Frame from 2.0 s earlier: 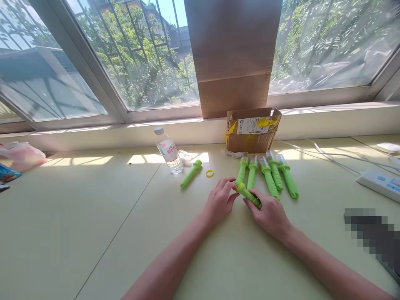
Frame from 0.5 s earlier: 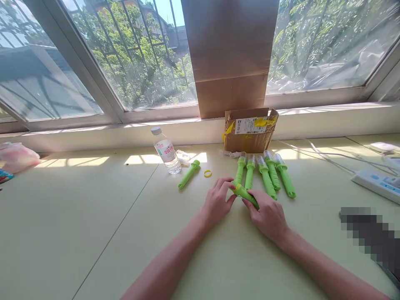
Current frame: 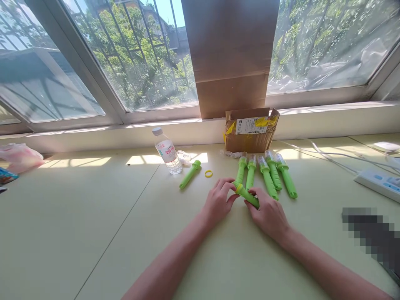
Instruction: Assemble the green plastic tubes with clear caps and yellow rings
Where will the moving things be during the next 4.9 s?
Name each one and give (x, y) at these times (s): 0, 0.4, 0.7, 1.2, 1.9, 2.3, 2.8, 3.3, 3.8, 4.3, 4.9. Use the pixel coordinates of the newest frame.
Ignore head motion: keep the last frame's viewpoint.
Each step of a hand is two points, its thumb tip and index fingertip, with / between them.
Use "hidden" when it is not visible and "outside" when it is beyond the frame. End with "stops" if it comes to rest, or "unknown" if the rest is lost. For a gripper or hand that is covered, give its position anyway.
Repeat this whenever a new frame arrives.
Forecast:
green plastic tube with yellow ring: (246, 195) (246, 195) (246, 195) (247, 194) (246, 193) (248, 190) (248, 189) (249, 186) (250, 184) (250, 182) (244, 188)
translucent white applicator tip: (236, 155) (236, 155) (236, 155) (236, 155) (236, 155) (236, 155) (236, 155) (236, 155) hidden hidden (217, 185)
left hand: (237, 194)/(236, 191) (237, 194)/(236, 191) (237, 194)/(235, 191) (238, 194)/(236, 190) (236, 192)/(234, 193) (234, 193)/(233, 196) (231, 184)/(231, 180) (233, 167)/(235, 161) (235, 159)/(240, 154) (233, 161)/(235, 154) (221, 185)/(219, 178)
right hand: (248, 200)/(248, 193) (248, 198)/(247, 193) (247, 198)/(246, 194) (248, 198)/(249, 193) (245, 200)/(246, 192) (248, 198)/(248, 191) (249, 197)/(248, 190) (250, 194)/(248, 188) (249, 191)/(247, 185) (249, 188)/(247, 185) (245, 196)/(244, 189)

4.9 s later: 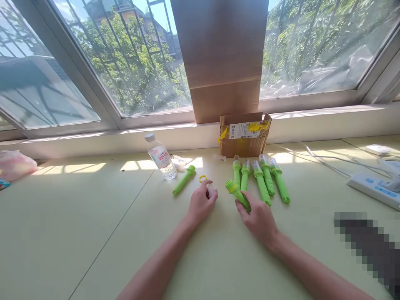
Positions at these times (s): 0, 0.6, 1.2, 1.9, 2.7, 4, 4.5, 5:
green plastic tube with yellow ring: (238, 194) (235, 202) (237, 201) (241, 198) (249, 193) (246, 194) (246, 193) (242, 196)
translucent white applicator tip: (211, 191) (213, 189) (217, 189) (223, 183) (240, 175) (235, 177) (234, 176) (224, 178)
clear plastic cap: (221, 158) (221, 158) (221, 158) (221, 158) (221, 158) (221, 158) (212, 156) (199, 152)
left hand: (215, 190)/(214, 184) (220, 190)/(220, 190) (223, 193)/(223, 185) (230, 201)/(228, 190) (220, 188)/(220, 189) (223, 168)/(222, 156) (222, 169)/(222, 166) (204, 151)/(192, 140)
right hand: (239, 202)/(238, 195) (239, 207)/(234, 199) (239, 205)/(237, 199) (240, 203)/(240, 198) (242, 199)/(250, 205) (241, 201)/(250, 208) (240, 201)/(249, 208) (239, 203)/(241, 203)

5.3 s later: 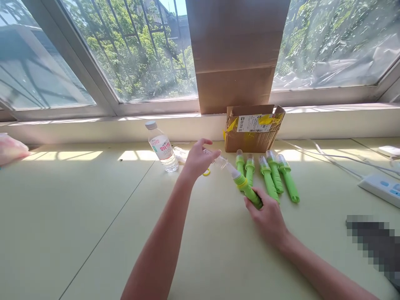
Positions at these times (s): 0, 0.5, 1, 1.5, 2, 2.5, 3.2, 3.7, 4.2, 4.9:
green plastic tube with yellow ring: (249, 191) (245, 194) (243, 194) (234, 197) (237, 194) (241, 194) (240, 196) stops
translucent white applicator tip: (232, 170) (228, 182) (223, 182) (214, 190) (216, 187) (218, 182) (217, 183) (217, 186) stops
clear plastic cap: (218, 160) (224, 179) (220, 179) (211, 189) (213, 186) (215, 181) (214, 181) stops
left hand: (220, 152)/(214, 145) (235, 173)/(229, 168) (230, 169)/(227, 172) (218, 178)/(214, 179) (217, 179)/(215, 179) (219, 182)/(214, 173) stops
right hand: (247, 199)/(247, 195) (246, 199)/(244, 189) (249, 200)/(245, 193) (242, 202)/(238, 193) (243, 201)/(243, 191) (244, 200)/(243, 189) (245, 201)/(246, 197) (242, 206)/(245, 202) stops

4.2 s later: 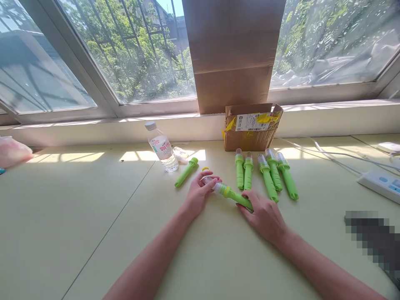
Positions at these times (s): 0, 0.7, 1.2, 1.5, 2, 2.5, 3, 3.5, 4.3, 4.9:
left hand: (217, 180)/(213, 174) (215, 180)/(213, 174) (215, 180)/(212, 174) (216, 179)/(213, 175) (215, 178)/(216, 176) (217, 179)/(217, 176) (218, 182)/(219, 181) stops
right hand: (241, 203)/(243, 197) (241, 202)/(243, 199) (242, 202)/(243, 197) (241, 202)/(241, 198) (244, 199)/(242, 193) (244, 201)/(242, 193) (243, 203)/(240, 195) (245, 199)/(241, 189) (245, 199)/(241, 188) (240, 205)/(235, 196)

